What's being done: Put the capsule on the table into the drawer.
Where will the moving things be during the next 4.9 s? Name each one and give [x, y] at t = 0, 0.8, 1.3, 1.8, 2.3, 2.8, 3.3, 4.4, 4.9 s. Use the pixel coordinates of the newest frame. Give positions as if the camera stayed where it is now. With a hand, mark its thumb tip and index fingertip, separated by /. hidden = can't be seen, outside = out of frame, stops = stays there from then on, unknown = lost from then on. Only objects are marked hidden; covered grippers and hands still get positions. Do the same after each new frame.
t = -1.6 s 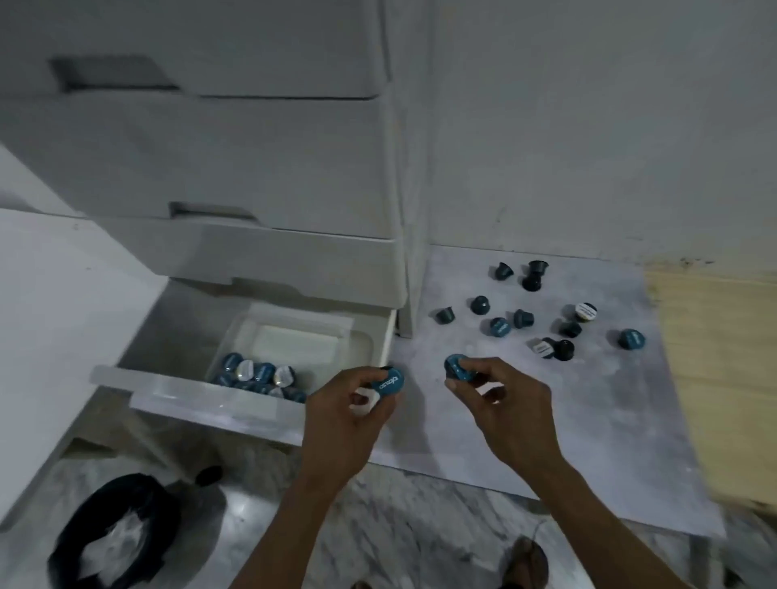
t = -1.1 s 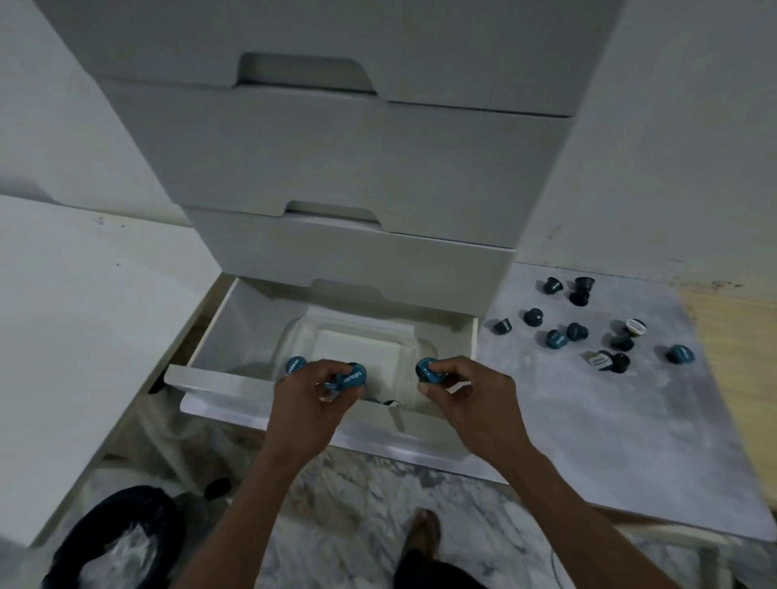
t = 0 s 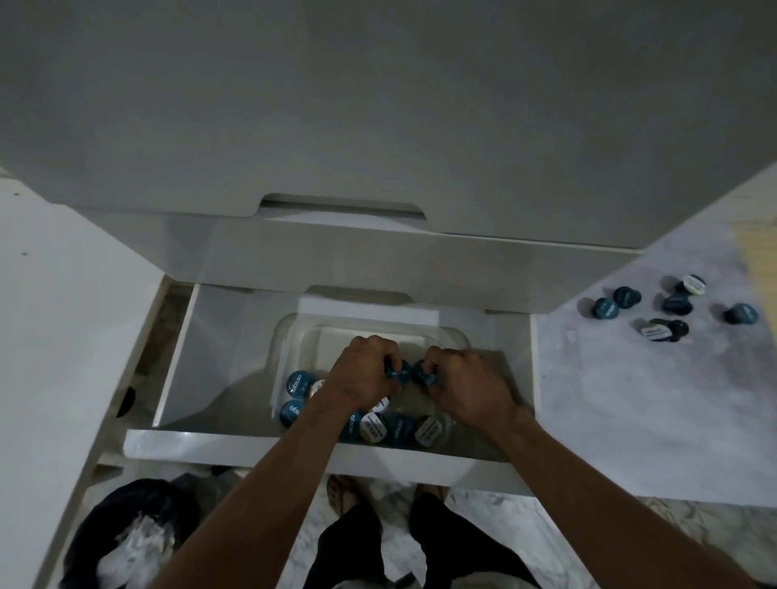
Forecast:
teal coffee capsule: [396, 369] [405, 393] [405, 401] stops
teal coffee capsule: [424, 373] [430, 393] [430, 401] stops
white-lidded coffee capsule: [693, 285] [693, 285] [693, 285] [693, 285] [693, 285] [693, 285] [686, 286] [774, 315] [493, 515]
teal coffee capsule: [741, 315] [741, 315] [741, 315] [741, 315] [741, 315] [741, 315] [735, 317] outside [614, 479]
left hand: [396, 388]/[397, 374] [401, 394]/[408, 378] [402, 386]/[401, 367] [428, 385]/[424, 368] [653, 390]/[652, 373] [742, 328]/[730, 310] [700, 296]/[682, 276] outside [522, 539]/[526, 537]
right hand: [427, 383]/[428, 372] [431, 389]/[429, 390] [432, 385]/[421, 358] [477, 383]/[485, 348] [714, 400]/[728, 370] outside [725, 321]/[729, 308] outside [598, 500]/[607, 470]

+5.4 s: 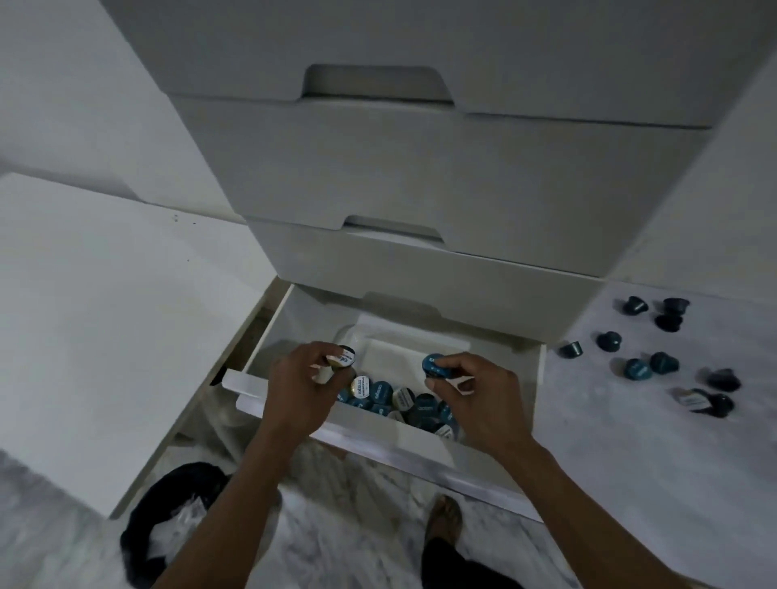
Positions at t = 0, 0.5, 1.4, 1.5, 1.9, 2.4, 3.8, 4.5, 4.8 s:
white-lidded coffee capsule: [341, 357] [362, 348] [354, 358] stops
teal coffee capsule: [436, 366] [393, 355] [373, 364] stops
teal coffee capsule: [720, 404] [720, 404] [720, 404] [720, 404] [720, 404] [720, 404] [728, 415] [752, 428] [748, 426]
left hand: [350, 370]/[345, 355] [362, 355]/[365, 343] [354, 352]/[357, 348] [354, 353]/[357, 348] [361, 346]/[363, 336] [450, 378]/[445, 366] [701, 402]/[699, 409] [718, 419]/[698, 397] [717, 417]/[697, 399]
right hand: [431, 382]/[434, 365] [390, 363]/[388, 351] [376, 370]/[372, 361] [376, 371]/[372, 361] [388, 355]/[394, 335] [474, 386]/[487, 362] [731, 419]/[726, 413] [746, 440]/[762, 427] [744, 441]/[760, 430]

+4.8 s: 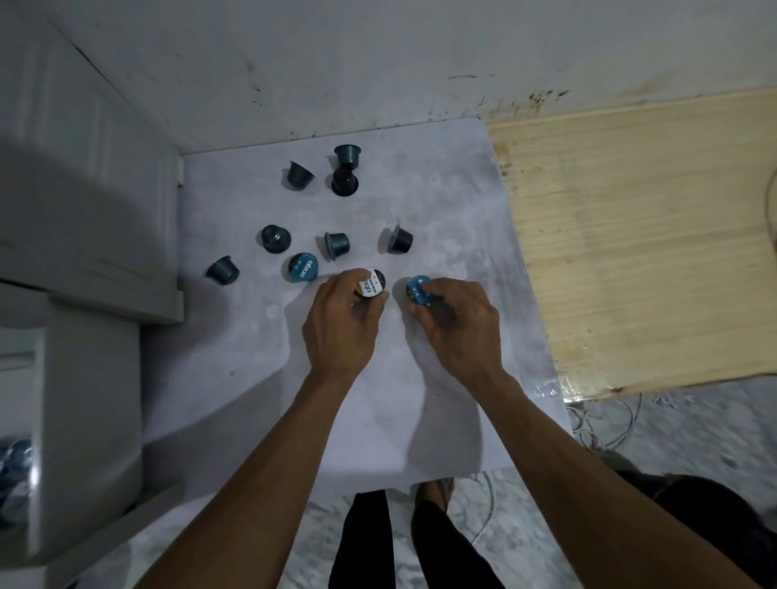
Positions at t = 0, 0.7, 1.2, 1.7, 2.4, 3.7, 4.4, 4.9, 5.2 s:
white-lidded coffee capsule: [370, 283] [246, 384] outside outside outside outside stops
teal coffee capsule: [419, 289] [321, 331] outside outside outside hidden outside stops
left hand: [385, 294]/[367, 278] [265, 396]/[246, 372] outside outside outside outside [300, 363]/[283, 325] [323, 274]/[298, 242] [319, 281]/[305, 259]
right hand: [417, 308]/[430, 288] [318, 355]/[330, 322] outside outside outside outside [394, 336]/[403, 301] [399, 251]/[390, 212] [387, 249]/[384, 237]

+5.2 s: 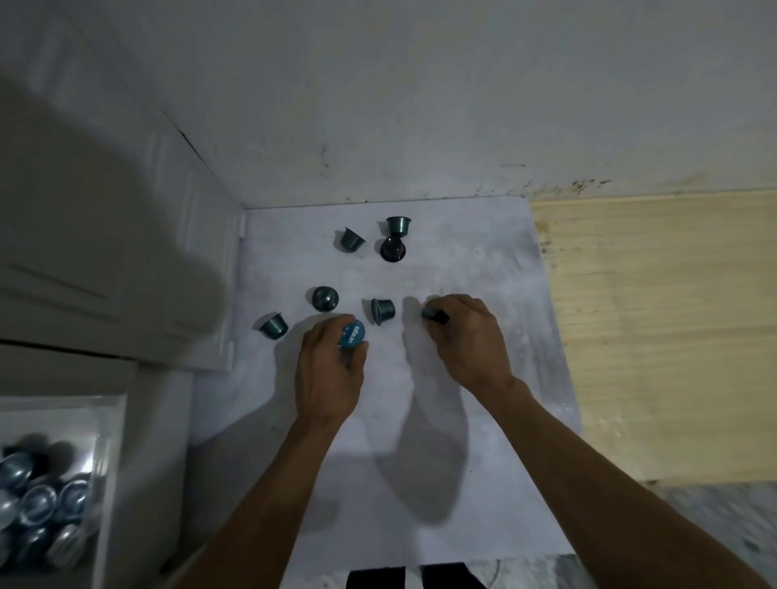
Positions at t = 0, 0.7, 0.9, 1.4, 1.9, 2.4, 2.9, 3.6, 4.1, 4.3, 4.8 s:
teal coffee capsule: [351, 334] [351, 336] [349, 347] [234, 502] outside outside [32, 442] [38, 447] [44, 458] stops
teal coffee capsule: [435, 315] [431, 319] [431, 330] [361, 437] outside [1, 464] [69, 442] [76, 446] [77, 460] stops
left hand: [364, 344]/[352, 323] [365, 345]/[349, 330] [363, 359]/[346, 346] [249, 521]/[218, 504] outside outside [16, 462]/[25, 443] [20, 463]/[29, 443] [18, 468]/[29, 451] [16, 472]/[29, 450] outside
right hand: [431, 321]/[429, 308] [427, 333]/[437, 318] [425, 347]/[438, 331] [355, 475]/[368, 435] outside outside [52, 462]/[60, 442] [46, 458]/[53, 435] [57, 469]/[59, 457] [51, 472]/[58, 451] outside

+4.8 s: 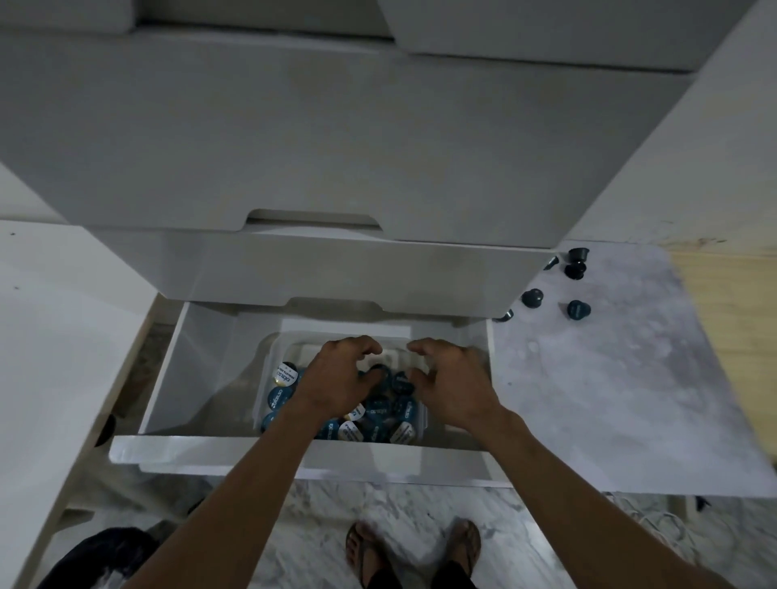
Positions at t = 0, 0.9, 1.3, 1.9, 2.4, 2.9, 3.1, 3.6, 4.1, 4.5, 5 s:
teal coffee capsule: [505, 316] [505, 316] [505, 316] [519, 317] [525, 322] [561, 342] [570, 355] [373, 405] [266, 361] [291, 341] [299, 349]
teal coffee capsule: [578, 310] [578, 310] [578, 310] [584, 317] [581, 321] [607, 331] [613, 339] [476, 365] [350, 349] [329, 347] [326, 354]
left hand: [383, 369]/[381, 349] [656, 384]/[632, 367] [543, 310]/[505, 300] [527, 324]/[527, 312] [541, 327]/[528, 318] [577, 348]/[566, 339] [584, 365]/[576, 350] [390, 423]/[372, 403] [275, 373]/[268, 359] [291, 348]/[292, 333] [299, 345]/[296, 339]
right hand: [410, 372]/[409, 347] [718, 358]/[715, 337] [623, 317]/[608, 294] [586, 321]/[584, 313] [583, 330]/[589, 318] [612, 342]/[614, 327] [616, 352]/[621, 333] [479, 387]/[483, 359] [349, 367]/[347, 350] [325, 356]/[323, 341] [326, 357]/[326, 345]

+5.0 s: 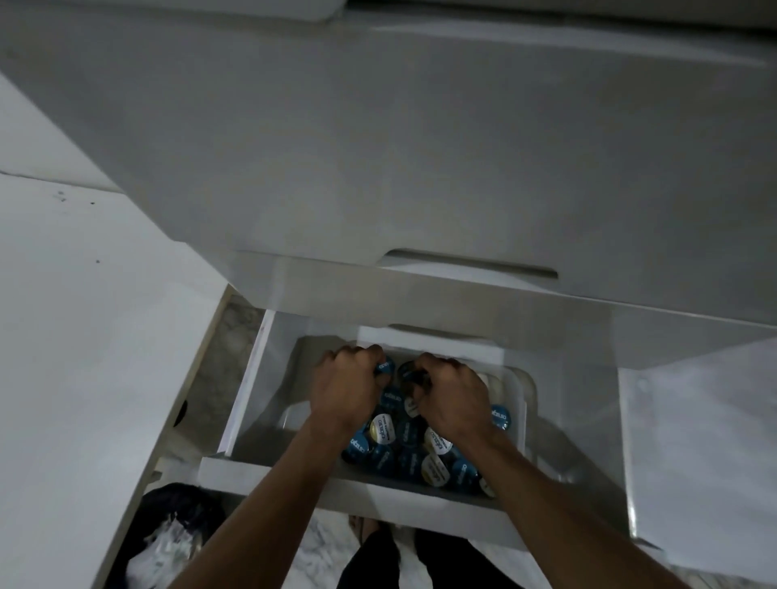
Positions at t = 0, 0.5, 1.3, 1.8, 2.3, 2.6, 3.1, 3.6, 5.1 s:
white-lidded coffee capsule: [651, 328] [651, 328] [651, 328] [651, 328] [651, 328] [651, 328] [651, 328] [651, 328] [684, 356]
teal coffee capsule: [705, 298] [705, 298] [705, 298] [705, 298] [705, 298] [705, 298] [705, 298] [705, 298] [713, 346]
left hand: [387, 366]/[382, 356] [382, 370]/[381, 377] [379, 366]/[382, 365] [379, 366]/[381, 362] [365, 375]/[361, 359] [396, 389]/[390, 369] [720, 460]/[695, 432] [752, 365]/[734, 339] [696, 369]/[685, 354]
right hand: [415, 382]/[414, 365] [415, 384]/[412, 366] [412, 382]/[407, 363] [409, 377]/[404, 365] [399, 391]/[408, 376] [427, 416]/[439, 399] [776, 494]/outside outside [718, 355]/[726, 345]

